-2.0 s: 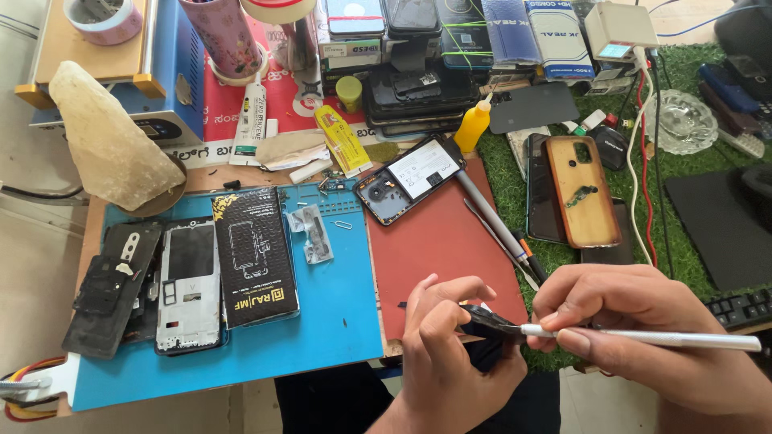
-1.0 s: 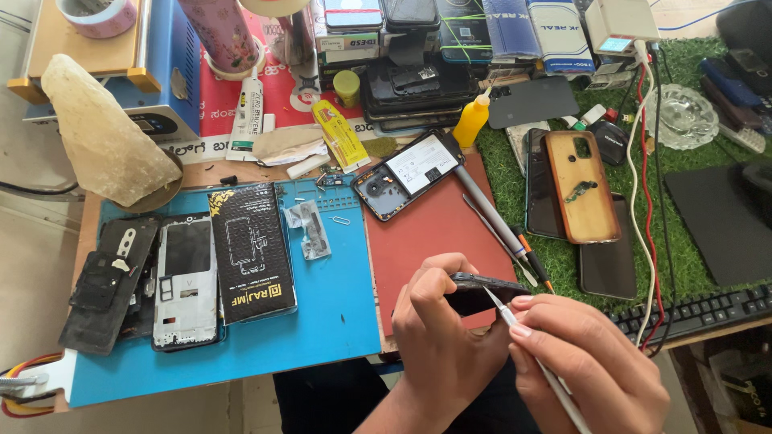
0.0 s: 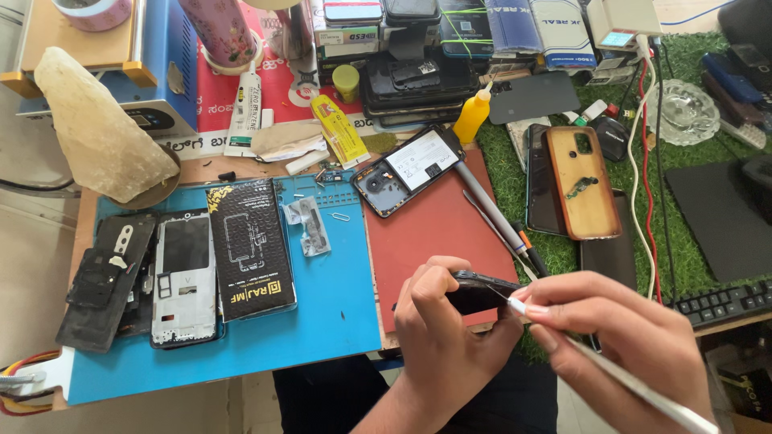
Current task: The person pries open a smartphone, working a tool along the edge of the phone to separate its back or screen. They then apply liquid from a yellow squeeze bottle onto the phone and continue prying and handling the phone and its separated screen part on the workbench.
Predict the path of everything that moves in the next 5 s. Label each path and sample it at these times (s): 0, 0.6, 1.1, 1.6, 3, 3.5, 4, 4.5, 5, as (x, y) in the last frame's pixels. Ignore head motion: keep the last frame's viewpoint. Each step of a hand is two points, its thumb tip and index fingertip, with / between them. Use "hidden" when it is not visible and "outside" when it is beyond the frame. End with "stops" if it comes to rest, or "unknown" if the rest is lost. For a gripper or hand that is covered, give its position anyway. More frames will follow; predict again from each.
black smartphone with cracked screen: (476, 293) (485, 303) (491, 310) (487, 298) (476, 289) (479, 291) (483, 298) (482, 291) (483, 288)
white-handled craft knife: (609, 366) (639, 316) (635, 308) (629, 353) (591, 361) (612, 327) (622, 326) (557, 368) (550, 362)
left hand: (523, 296)/(455, 282) (512, 311)/(465, 291) (510, 320)/(466, 296) (519, 305)/(465, 283) (513, 293)/(452, 273) (508, 295)/(455, 274) (513, 310)/(463, 283) (525, 300)/(467, 277) (525, 296)/(468, 267)
right hand: (545, 338)/(538, 313) (581, 320)/(569, 313) (581, 313)/(567, 311) (562, 335)/(550, 316) (528, 326)/(528, 304) (543, 311)/(537, 297) (556, 318)/(545, 306) (520, 338)/(518, 311) (520, 333)/(522, 312)

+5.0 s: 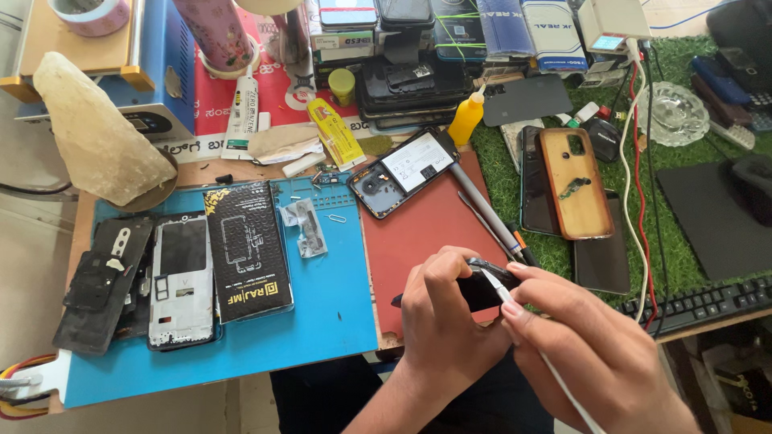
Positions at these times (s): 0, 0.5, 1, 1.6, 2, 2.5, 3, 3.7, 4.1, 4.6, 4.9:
black smartphone with cracked screen: (479, 287) (483, 291) (478, 287) (473, 281) (473, 279) (480, 284) (480, 284) (478, 283) (482, 288) (484, 315) (478, 330)
white-handled craft knife: (545, 359) (605, 327) (577, 354) (552, 354) (541, 351) (598, 323) (595, 327) (560, 354) (604, 322) (615, 327) (609, 355)
left hand: (521, 295)/(464, 267) (512, 300)/(464, 271) (518, 291)/(461, 267) (514, 290)/(455, 260) (512, 287)/(453, 256) (512, 288)/(462, 261) (510, 293)/(460, 266) (523, 295)/(461, 261) (511, 299)/(464, 266) (510, 325)/(459, 297) (508, 338)/(454, 319)
right hand: (516, 331)/(517, 310) (549, 319)/(536, 297) (523, 322)/(526, 301) (508, 319)/(509, 298) (502, 311)/(507, 296) (543, 312)/(529, 290) (533, 308)/(530, 292) (513, 316)/(519, 300) (538, 305)/(527, 289) (559, 324)/(548, 324) (544, 356)/(539, 352)

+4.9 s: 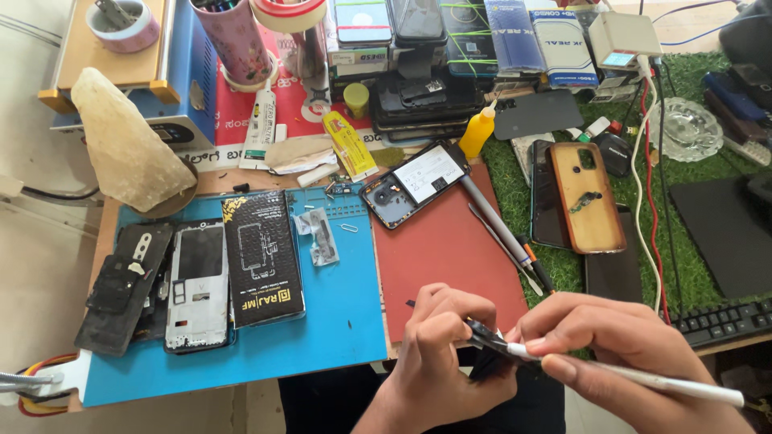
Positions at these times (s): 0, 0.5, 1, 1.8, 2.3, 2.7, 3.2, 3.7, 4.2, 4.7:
black smartphone with cracked screen: (487, 342) (490, 329) (482, 298) (476, 287) (475, 289) (475, 290) (479, 298) (485, 325) (487, 327) (476, 307)
white-handled craft knife: (620, 371) (618, 360) (574, 368) (534, 361) (581, 347) (596, 327) (606, 316) (620, 343) (599, 381) (576, 375)
left hand: (517, 351)/(463, 330) (519, 328)/(468, 311) (525, 299)/(461, 277) (521, 290)/(455, 267) (523, 292)/(454, 270) (515, 291)/(452, 269) (515, 303)/(454, 276) (514, 331)/(457, 314) (522, 333)/(460, 316) (517, 315)/(446, 296)
right hand: (554, 371)/(549, 367) (553, 351)/(542, 344) (524, 334)/(526, 311) (503, 317)/(508, 304) (518, 320)/(521, 302) (531, 309)/(523, 299) (547, 307)/(533, 300) (560, 339)/(546, 336) (567, 372)/(574, 345) (549, 362)/(556, 344)

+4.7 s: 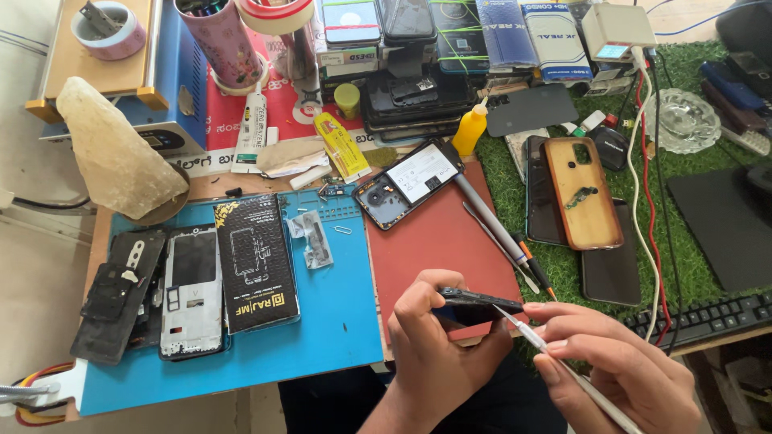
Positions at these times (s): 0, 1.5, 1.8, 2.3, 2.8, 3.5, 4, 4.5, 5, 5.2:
black smartphone with cracked screen: (472, 306) (479, 305) (482, 288) (488, 287) (471, 291) (472, 297) (469, 296) (469, 296) (468, 298) (470, 303)
white-handled craft knife: (573, 374) (650, 321) (641, 330) (606, 352) (579, 359) (573, 370) (559, 369) (552, 365) (562, 362) (572, 370)
left hand: (514, 314)/(441, 297) (513, 315)/(450, 287) (501, 317)/(460, 249) (485, 320)/(501, 241) (464, 322)/(490, 257) (461, 321)/(490, 260) (458, 323)/(488, 256) (459, 325)/(487, 256) (459, 322)/(488, 261) (477, 333)/(492, 267)
right hand: (545, 361)/(553, 343) (589, 310)/(581, 306) (593, 309)/(577, 278) (567, 330)/(564, 313) (541, 338)/(539, 325) (531, 347)/(532, 339) (520, 342)/(521, 332) (514, 337)/(518, 327) (523, 341)/(521, 333) (531, 349)/(527, 344)

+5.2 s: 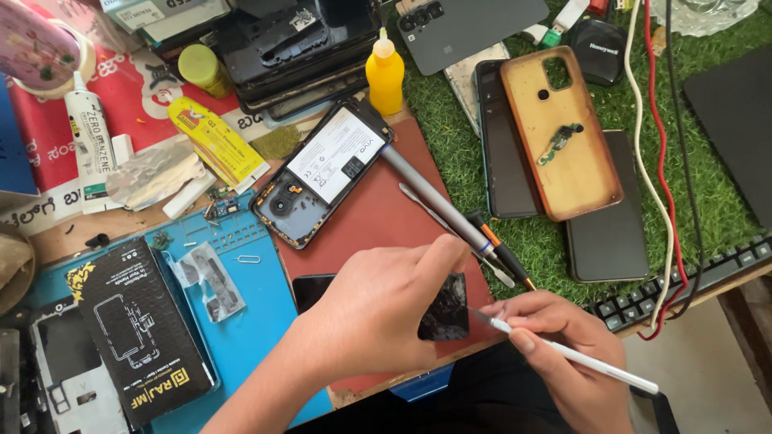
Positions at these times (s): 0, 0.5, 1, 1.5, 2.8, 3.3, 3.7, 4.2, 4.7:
black smartphone with cracked screen: (437, 309) (437, 307) (476, 334) (490, 333) (486, 337) (491, 346) (492, 335) stops
white-handled craft knife: (571, 354) (598, 357) (589, 388) (551, 389) (590, 400) (630, 406) (600, 410) (574, 408) (563, 411)
left hand: (450, 342)/(458, 259) (453, 354)/(451, 257) (475, 365)/(480, 307) (482, 366)/(494, 314) (485, 365)/(488, 315) (486, 371)/(494, 323) (489, 364)/(492, 316) (494, 364)/(491, 309) (492, 362)/(490, 316)
right hand: (522, 335)/(517, 330) (564, 350)/(547, 345) (566, 385)/(586, 361) (530, 369)/(555, 366) (556, 379)/(565, 361) (581, 379)/(578, 365) (563, 390)/(577, 369) (543, 385)/(569, 374) (533, 380)/(561, 381)

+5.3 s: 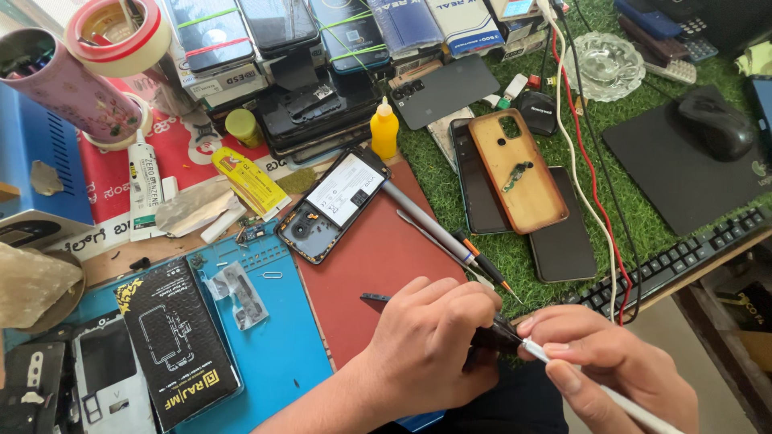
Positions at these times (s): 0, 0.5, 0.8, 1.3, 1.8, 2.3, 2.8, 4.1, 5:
black smartphone with cracked screen: (487, 336) (492, 341) (492, 342) (490, 345) (482, 321) (472, 284) (464, 276) (485, 313) (459, 272)
white-handled craft knife: (600, 388) (637, 375) (637, 353) (635, 362) (576, 380) (537, 359) (541, 349) (623, 322) (529, 356)
left hand: (487, 362)/(484, 313) (485, 360)/(485, 320) (485, 360)/(482, 321) (491, 362)/(484, 329) (494, 346)/(468, 306) (500, 303)/(462, 256) (500, 290)/(448, 246) (504, 339)/(470, 298) (504, 281)/(436, 249)
right hand: (557, 369)/(556, 354) (571, 360)/(563, 353) (569, 349)/(557, 344) (565, 361)/(559, 357) (545, 368)/(553, 348) (499, 316)/(515, 302) (495, 295)/(509, 290) (558, 316)/(550, 324) (482, 308)/(503, 291)

